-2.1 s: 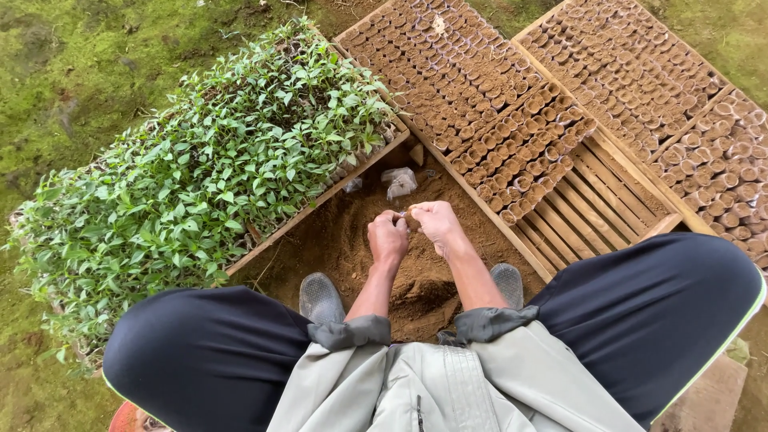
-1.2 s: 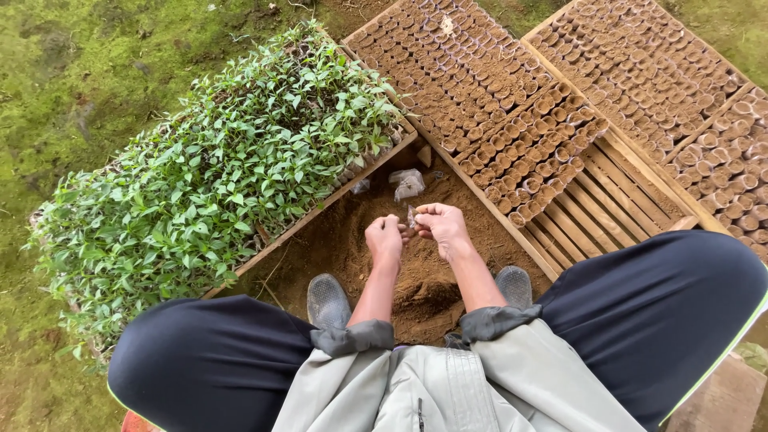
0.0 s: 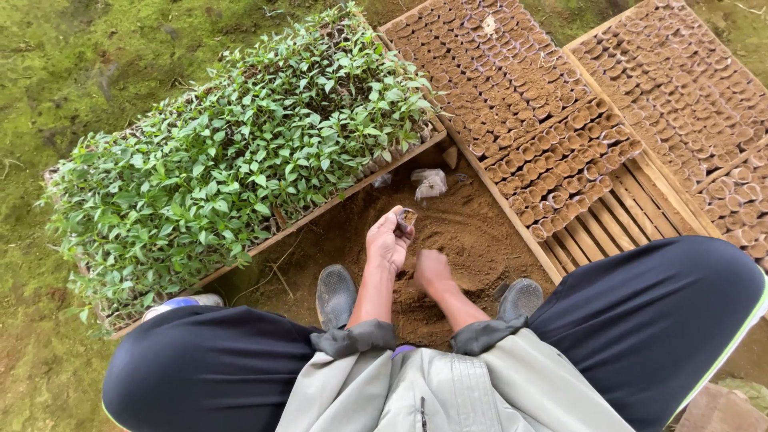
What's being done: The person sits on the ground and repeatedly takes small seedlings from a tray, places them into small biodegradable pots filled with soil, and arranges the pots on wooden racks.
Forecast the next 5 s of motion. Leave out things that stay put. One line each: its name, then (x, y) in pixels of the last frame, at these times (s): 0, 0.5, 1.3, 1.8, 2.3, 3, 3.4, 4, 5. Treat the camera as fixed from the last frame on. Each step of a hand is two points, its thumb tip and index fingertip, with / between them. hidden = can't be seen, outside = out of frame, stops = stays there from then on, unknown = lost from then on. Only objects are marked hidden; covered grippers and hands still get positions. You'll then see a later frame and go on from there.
right hand: (417, 271)/(419, 269) (423, 212)/(419, 205) (408, 232)/(408, 229) (403, 234)/(407, 233) (413, 270)/(420, 260) (401, 221)/(406, 217) (405, 216)/(405, 218) (406, 243)/(411, 237) (419, 259)/(430, 250)

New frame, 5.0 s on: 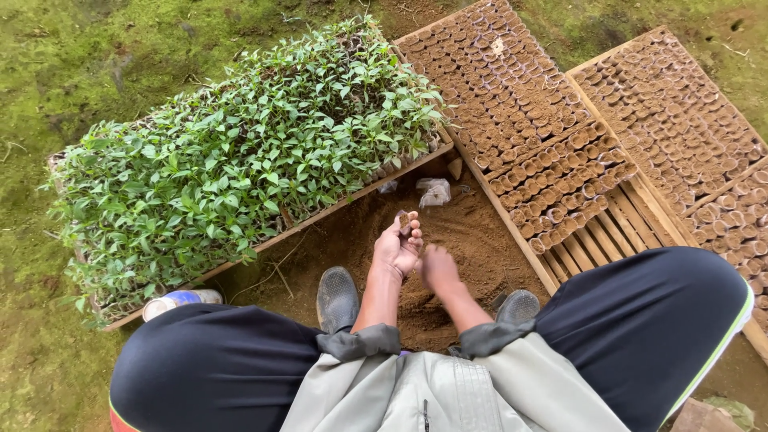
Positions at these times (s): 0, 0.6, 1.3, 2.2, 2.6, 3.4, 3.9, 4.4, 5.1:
small clear plastic seedling bag: (404, 223) (402, 226) (408, 225) (411, 226) (389, 235) (387, 224) (396, 226) stops
small wooden soil scoop: hidden hidden (419, 218) (428, 215) hidden hidden (403, 217) (399, 216) hidden
left hand: (397, 215)/(413, 213) (384, 215)/(401, 210) (402, 215)/(404, 211) (400, 223)/(404, 217) (372, 231)/(384, 228) (367, 219)/(379, 212) (382, 213)/(387, 207) (385, 214)/(388, 209) (389, 214)/(398, 208)
right hand: (419, 263)/(430, 255) (422, 264)/(416, 264) (425, 215)/(417, 208) (423, 216)/(431, 210) (405, 233)/(408, 212) (410, 264)/(403, 266) (409, 215)/(404, 205) (408, 217)/(394, 212) (402, 210)/(414, 205)

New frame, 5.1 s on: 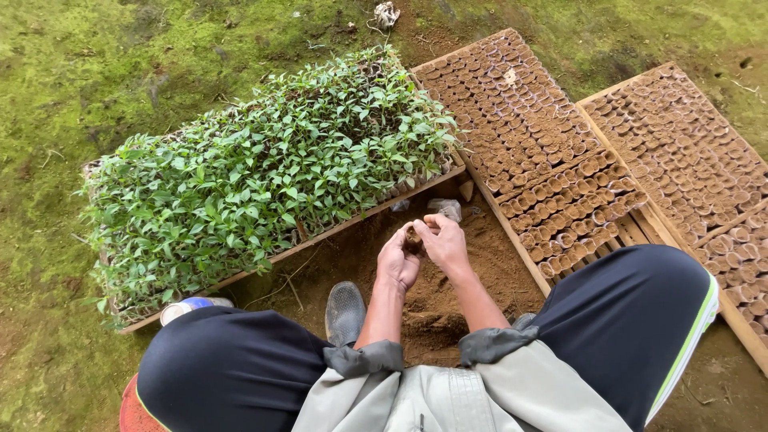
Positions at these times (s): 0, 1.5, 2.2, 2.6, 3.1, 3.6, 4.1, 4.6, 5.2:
small clear plastic seedling bag: (413, 238) (518, 243) (650, 218) (626, 213) (621, 210) (606, 212) hidden hidden hidden
small clear plastic seedling bag: (400, 205) (400, 205) (400, 205) (400, 205) (400, 205) (400, 205) (400, 205) (400, 205) (415, 202)
small wooden soil scoop: hidden hidden (520, 269) (518, 268) (524, 267) (486, 261) hidden hidden hidden
left hand: (401, 227)/(410, 222) (506, 236)/(511, 229) (529, 278)/(522, 270) (526, 277)/(517, 269) (534, 273)/(523, 267) (495, 268)/(489, 265) (438, 248)/(440, 258) (410, 253)/(414, 256) (412, 250)/(416, 254)
right hand: (414, 224)/(425, 220) (528, 235)/(526, 235) (653, 215)/(651, 212) (623, 211)/(620, 208) (616, 211)/(610, 209) (626, 197)/(628, 195) (436, 192)/(434, 193) (407, 202)/(410, 206) (421, 201)/(419, 201)

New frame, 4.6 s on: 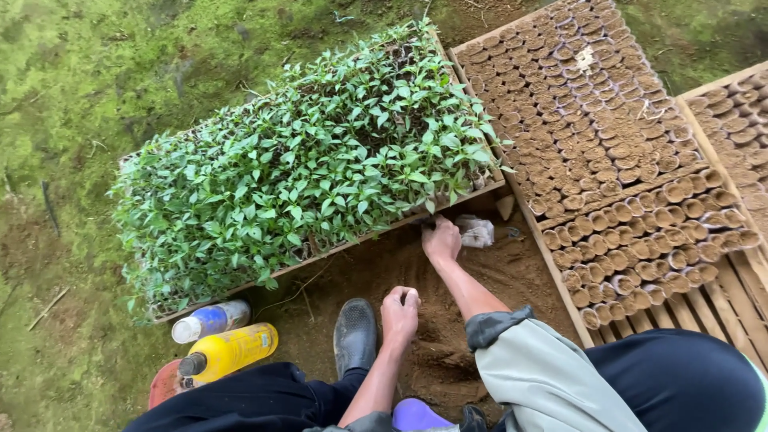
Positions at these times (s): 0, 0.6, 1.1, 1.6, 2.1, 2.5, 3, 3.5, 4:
small clear plastic seedling bag: (427, 224) (436, 221) (434, 248) (464, 268) (476, 275) (471, 273) (444, 273) (449, 282) (455, 285)
left hand: (414, 294)/(418, 297) (412, 296)/(418, 298) (420, 274)/(412, 262) (460, 276)/(451, 255) (479, 274)/(469, 255) (462, 277)/(462, 278) (433, 278)/(435, 278) (445, 281)/(446, 281) (449, 284)/(450, 286)
right hand: (425, 225)/(430, 227) (442, 225)/(441, 222) (441, 253)/(441, 252) (466, 278)/(468, 279) (486, 277)/(485, 275) (476, 281)/(474, 282) (448, 324)/(477, 313) (455, 286)/(466, 285) (459, 282)/(464, 281)

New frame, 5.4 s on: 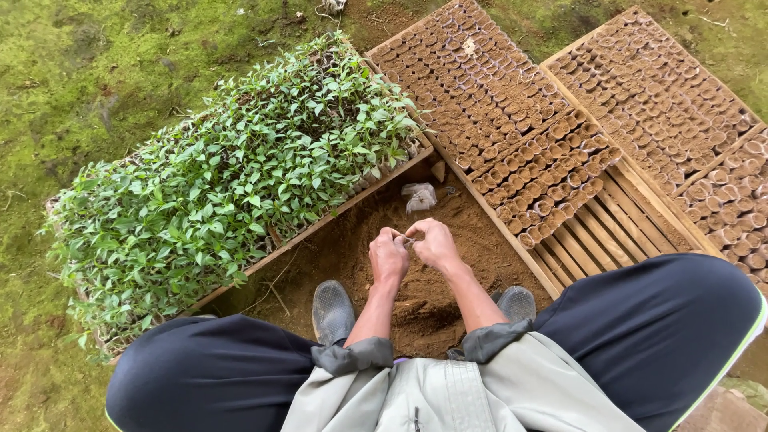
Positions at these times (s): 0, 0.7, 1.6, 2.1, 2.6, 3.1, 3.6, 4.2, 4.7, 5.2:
small clear plastic seedling bag: (404, 240) (396, 251) (388, 237) stops
left hand: (402, 241)/(404, 244) (385, 240)/(395, 241) (377, 229)/(384, 225) (375, 231)/(383, 228) (377, 231)/(385, 229) (375, 233)/(383, 230) (369, 238)/(380, 237) (368, 231)/(382, 228) stops
right hand: (416, 248)/(407, 241) (402, 253)/(399, 250) (414, 282)/(408, 282) (404, 226)/(401, 223) (404, 231)/(396, 222) (404, 236)/(390, 232) (416, 243)/(414, 238) (408, 288)/(408, 294) (404, 225)/(402, 221) (398, 231)/(389, 225)

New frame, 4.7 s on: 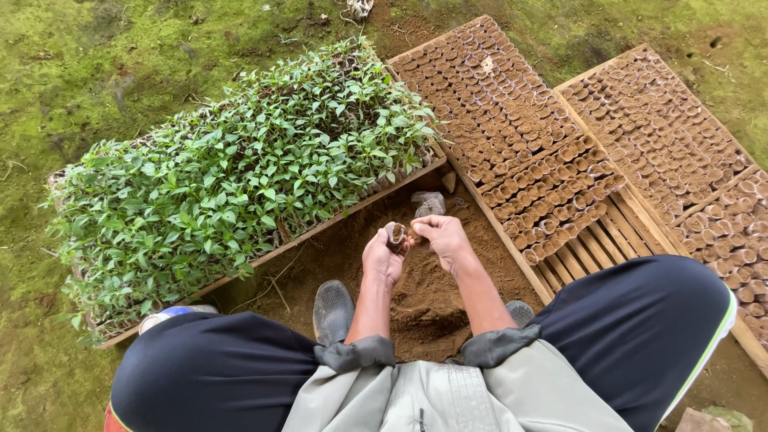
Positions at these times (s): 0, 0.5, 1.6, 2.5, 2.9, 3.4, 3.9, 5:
right hand: (416, 225)/(414, 221) (410, 230)/(401, 224) (397, 297)/(402, 285) (410, 228)/(408, 219) (406, 225)/(400, 217) (401, 222)/(413, 218) (404, 299)/(408, 295) (392, 226)/(404, 218)

